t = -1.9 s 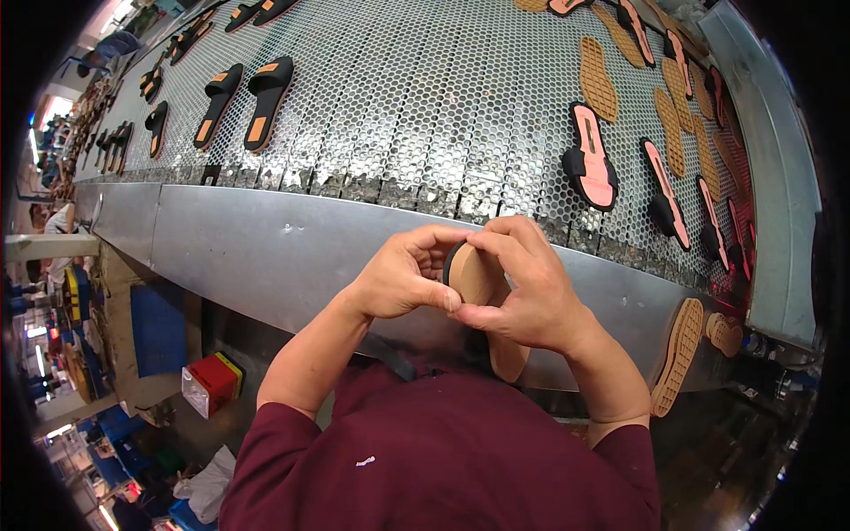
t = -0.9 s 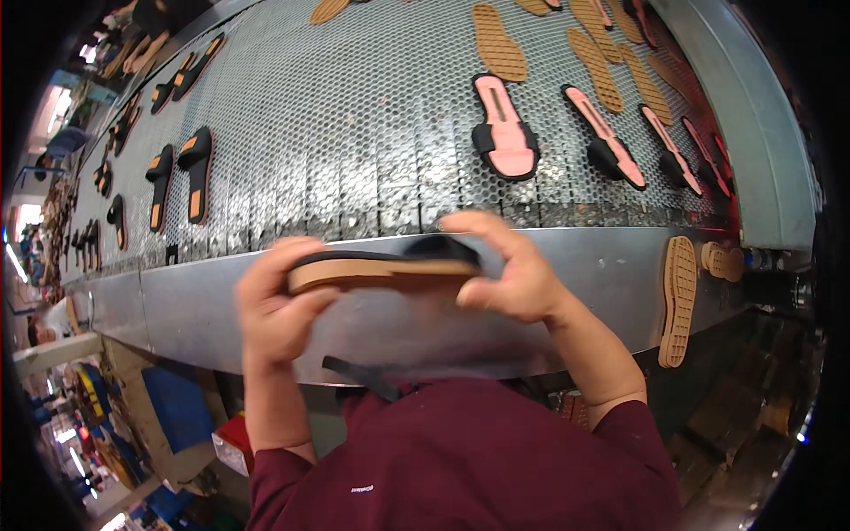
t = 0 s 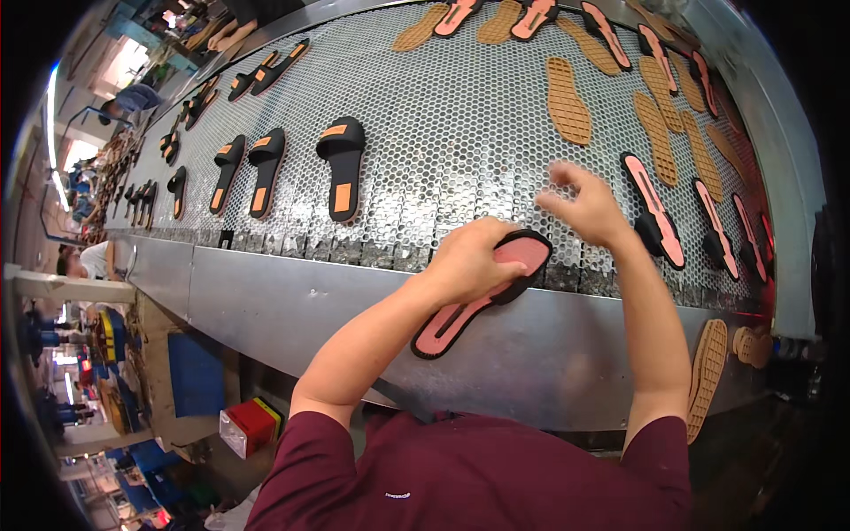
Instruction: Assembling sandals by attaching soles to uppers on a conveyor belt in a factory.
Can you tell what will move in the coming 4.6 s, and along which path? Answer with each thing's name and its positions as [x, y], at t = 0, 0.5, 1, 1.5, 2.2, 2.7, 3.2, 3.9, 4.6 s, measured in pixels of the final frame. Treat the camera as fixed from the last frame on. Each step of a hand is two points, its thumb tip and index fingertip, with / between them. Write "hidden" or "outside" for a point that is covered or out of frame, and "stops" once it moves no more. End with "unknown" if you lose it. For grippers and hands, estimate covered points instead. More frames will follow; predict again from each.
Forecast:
black and pink sandal upper: [481, 292] [423, 302] [433, 309] [465, 309] [500, 323] [504, 329] [498, 326] [577, 301] [577, 350]
tan rubber sole: [567, 101] [539, 160] [534, 196] [531, 311] [502, 340] [508, 343] [510, 353] [618, 317] [621, 357]
left hand: [519, 273]/[513, 230] [423, 263]/[418, 247] [417, 260]/[420, 252] [438, 290]/[446, 253] [488, 317]/[488, 282] [495, 317]/[498, 298] [503, 331]/[493, 310] [559, 401]/[557, 380] [584, 382]/[587, 298]
right hand: [543, 198]/[552, 170] [497, 228]/[502, 187] [550, 215]/[540, 185] [534, 336]/[518, 321] [512, 363]/[501, 354] [517, 363]/[510, 362] [520, 373]/[519, 368] [637, 288]/[636, 249] [603, 382]/[619, 311]

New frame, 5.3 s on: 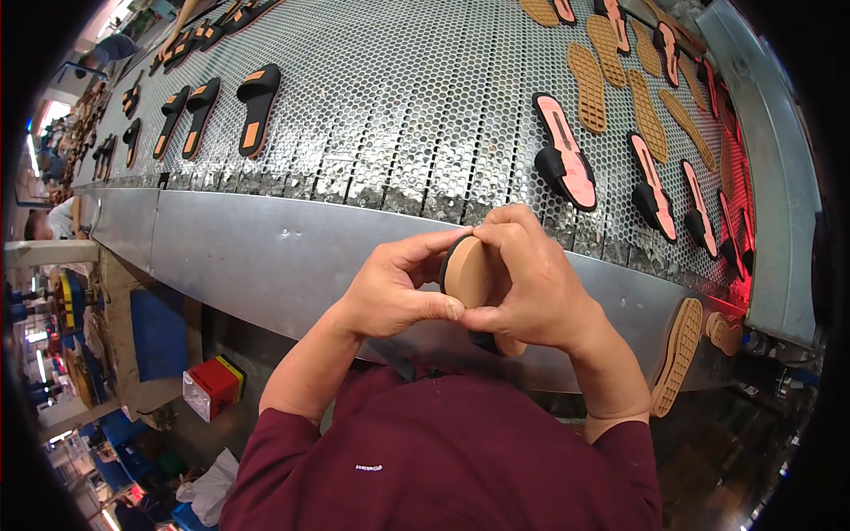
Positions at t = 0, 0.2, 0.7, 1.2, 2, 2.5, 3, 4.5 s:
black and pink sandal upper: [465, 288] [477, 281] [475, 272] [360, 90] stops
black and pink sandal upper: [564, 151] [564, 151] [564, 151] [564, 151] [477, 251] [469, 265] [484, 266] [542, 287]
tan rubber sole: [587, 88] [587, 88] [587, 88] [587, 88] [581, 81] [597, 114] [543, 277] [539, 301]
left hand: [462, 311]/[469, 231] [466, 285]/[471, 232] [451, 275]/[456, 238] [366, 189]/[365, 166] [506, 209]/[487, 187] [463, 211]/[462, 211] [478, 216]/[473, 193] [550, 263]/[542, 244]
right hand: [460, 307]/[476, 234] [463, 312]/[488, 229] [502, 314]/[505, 296] [595, 200]/[596, 201] [568, 113]/[590, 100] [615, 135]/[597, 113] [551, 305]/[534, 296] [547, 331]/[536, 326]

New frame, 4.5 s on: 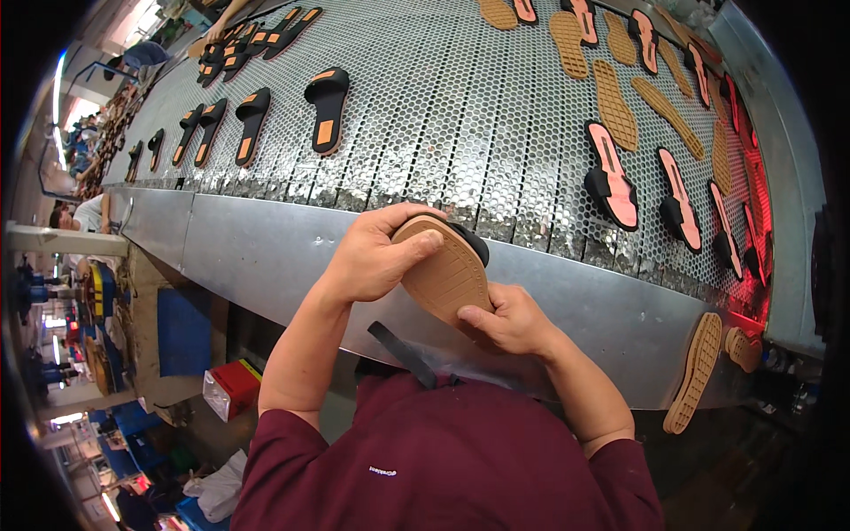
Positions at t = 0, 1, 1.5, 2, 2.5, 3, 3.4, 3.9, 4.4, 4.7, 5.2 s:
black and pink sandal upper: [452, 265] [531, 267] [533, 295] [546, 304] [559, 310] [500, 227] [428, 104] stops
tan rubber sole: [448, 279] [577, 279] [566, 303] [574, 308] [577, 323] [550, 248] hidden hidden hidden hidden hidden
black and pink sandal upper: [611, 174] [611, 174] [611, 174] [611, 174] [611, 174] [611, 174] [611, 174] [606, 170] [605, 198] [514, 180] [511, 259]
tan rubber sole: [615, 106] [615, 106] [615, 106] [615, 106] [615, 106] [615, 106] [615, 106] [615, 106] [615, 106] [615, 106] [582, 173]
left hand: [438, 238]/[441, 223] [495, 366]/[492, 340] [525, 320]/[537, 235] [554, 322]/[561, 246] [549, 304]/[555, 270] [490, 256]/[488, 211] [548, 210]/[541, 218] [593, 233]/[600, 234] [574, 235]/[580, 227] [434, 181]/[433, 170] [474, 215]/[477, 205]
right hand: [463, 310]/[461, 309] [548, 277]/[557, 200] [549, 320]/[565, 242] [554, 319]/[571, 252] [571, 321]/[569, 308] [641, 252]/[640, 238] [634, 184]/[624, 190] [626, 185]/[610, 186] [605, 212]/[593, 211] [600, 196]/[618, 159] [551, 226]/[547, 195]

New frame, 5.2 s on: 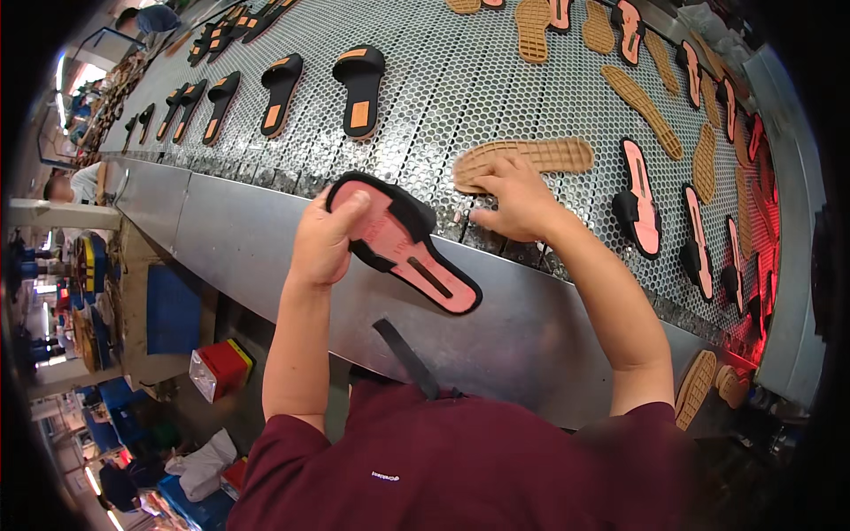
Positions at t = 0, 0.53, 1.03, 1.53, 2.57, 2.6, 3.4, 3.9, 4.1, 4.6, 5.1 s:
black and pink sandal upper: [402, 243] [443, 261] [458, 271] [492, 287] [508, 295] [508, 296] [505, 301] [518, 292] [572, 315] [582, 349] [595, 351]
tan rubber sole: [523, 161] [545, 175] [498, 291] [497, 301] [515, 319] [516, 319] [529, 328] [548, 316] [599, 330] [622, 366] [628, 364]
left hand: [365, 196]/[373, 186] [413, 208]/[425, 205] [461, 276]/[466, 211] [496, 276]/[491, 233] [528, 288]/[530, 261] [529, 288]/[530, 263] [533, 295]/[526, 276] [471, 298]/[462, 282] [539, 377]/[529, 360] [600, 357]/[606, 281] [616, 375]/[623, 302]
right hand: [475, 215]/[478, 182] [556, 212]/[543, 194] [510, 324]/[499, 313] [506, 334]/[499, 328] [522, 348]/[515, 344] [522, 349]/[515, 343] [535, 357]/[531, 353] [614, 309]/[606, 302] [648, 284]/[640, 265] [620, 372]/[616, 302] [621, 373]/[635, 311]

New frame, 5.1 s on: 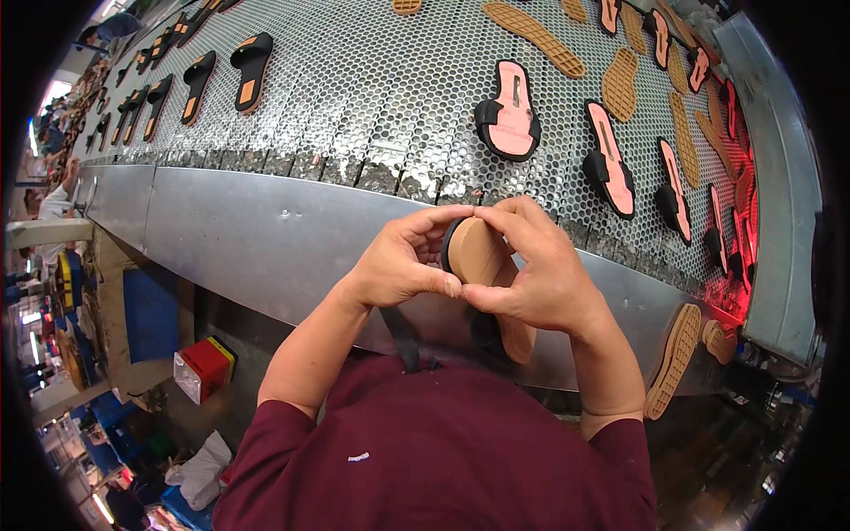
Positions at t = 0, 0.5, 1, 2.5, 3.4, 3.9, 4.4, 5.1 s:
black and pink sandal upper: [469, 279] [481, 283] [471, 295] [315, 74] stops
tan rubber sole: [489, 283] [500, 287] [494, 303] hidden hidden hidden hidden hidden
black and pink sandal upper: [509, 110] [509, 110] [509, 110] [431, 104] [537, 257] [542, 265] [541, 276] [573, 263]
tan rubber sole: [535, 37] [535, 37] [535, 37] [602, 44] [535, 274] [543, 280] [539, 290] [586, 283]
left hand: [461, 292]/[473, 209] [484, 270]/[484, 218] [462, 258]/[469, 231] [360, 87]/[359, 90] [552, 265]/[532, 202] [555, 248]/[549, 223] [551, 259]/[544, 240] [519, 323]/[508, 302]
right hand: [472, 291]/[478, 212] [467, 284]/[485, 210] [510, 308]/[496, 297] [627, 60]/[602, 44] [545, 310]/[533, 304] [552, 310]/[539, 305] [553, 319]/[546, 319] [647, 256]/[644, 242]

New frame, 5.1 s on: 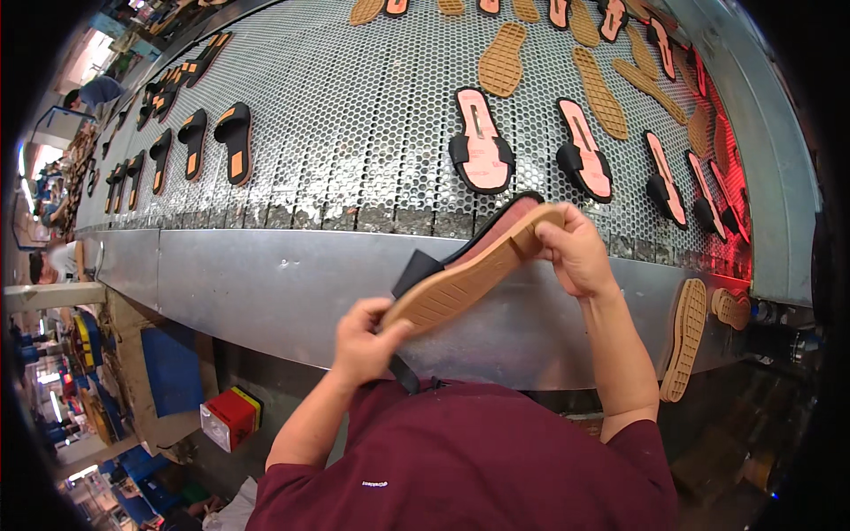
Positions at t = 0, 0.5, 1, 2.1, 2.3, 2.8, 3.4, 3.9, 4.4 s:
black and pink sandal upper: [458, 255] [461, 270] [482, 293] [489, 284] [414, 227] [320, 105] stops
tan rubber sole: [471, 272] [503, 281] [502, 293] [514, 304] [459, 281] hidden hidden hidden hidden
black and pink sandal upper: [481, 139] [481, 139] [481, 139] [481, 139] [481, 139] [481, 139] [377, 180] [503, 275] [545, 269]
tan rubber sole: [502, 58] [502, 58] [502, 58] [502, 58] [502, 58] [504, 60] [624, 68] [604, 283] [632, 280]
left hand: [404, 323]/[393, 304] [453, 291]/[441, 194] [478, 311]/[481, 221] [495, 309]/[500, 268] [447, 298]/[437, 243] [470, 199]/[470, 199] [286, 168]/[295, 152] [447, 229]/[454, 216] [503, 218]/[511, 210]
right hand: [537, 227]/[536, 212] [487, 296]/[486, 206] [485, 307]/[492, 227] [528, 313]/[517, 276] [558, 175]/[562, 130] [495, 107]/[503, 73] [716, 58]/[704, 50] [600, 293]/[602, 284] [621, 303]/[611, 292]

